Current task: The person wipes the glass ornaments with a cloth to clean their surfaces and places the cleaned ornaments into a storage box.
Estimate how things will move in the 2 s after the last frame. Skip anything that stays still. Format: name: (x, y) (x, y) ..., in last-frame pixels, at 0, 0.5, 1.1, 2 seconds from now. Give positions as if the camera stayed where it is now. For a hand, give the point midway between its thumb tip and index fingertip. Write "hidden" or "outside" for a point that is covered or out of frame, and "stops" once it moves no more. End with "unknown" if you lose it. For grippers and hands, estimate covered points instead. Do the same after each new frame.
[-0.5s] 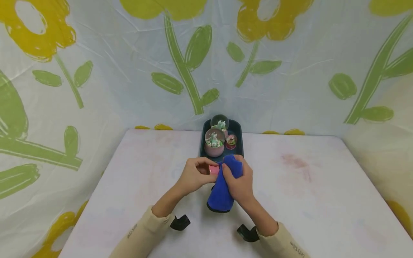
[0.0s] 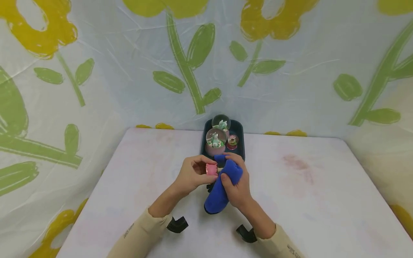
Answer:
small snow globe with bright pink base: (214, 170) (216, 177) (217, 179) (216, 170)
left hand: (224, 173) (224, 180) (227, 180) (225, 169)
right hand: (231, 165) (230, 177) (230, 173) (231, 161)

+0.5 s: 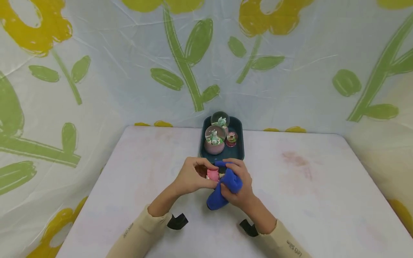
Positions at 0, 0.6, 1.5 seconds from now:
left hand: (223, 178) (226, 178) (224, 167)
right hand: (229, 175) (230, 170) (230, 158)

